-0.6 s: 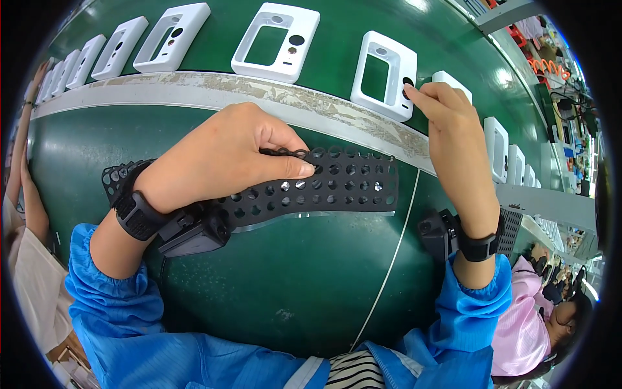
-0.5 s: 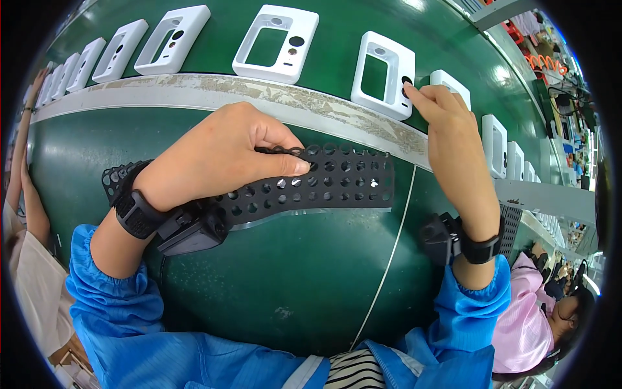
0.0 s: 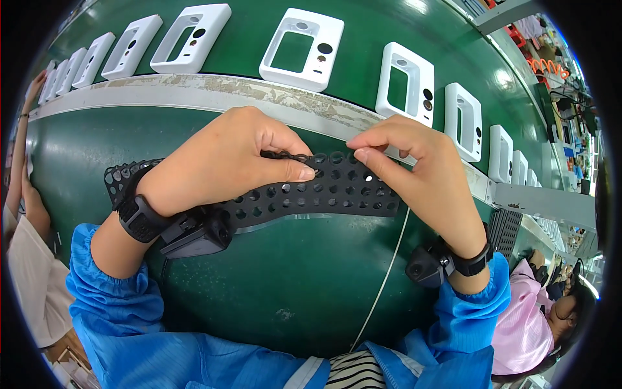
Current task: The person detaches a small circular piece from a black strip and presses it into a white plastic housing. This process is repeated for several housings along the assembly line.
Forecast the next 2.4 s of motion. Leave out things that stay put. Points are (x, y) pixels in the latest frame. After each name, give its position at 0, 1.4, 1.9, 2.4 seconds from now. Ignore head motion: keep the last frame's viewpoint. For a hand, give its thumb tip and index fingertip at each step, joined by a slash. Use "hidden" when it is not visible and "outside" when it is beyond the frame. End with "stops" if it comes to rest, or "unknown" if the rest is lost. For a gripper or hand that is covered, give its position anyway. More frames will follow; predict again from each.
small black ring: (352, 155) (349, 154) (347, 153) (357, 115)
right hand: (370, 153)/(361, 142) (362, 154)/(363, 148) (358, 155)/(361, 151) (361, 112)/(360, 105)

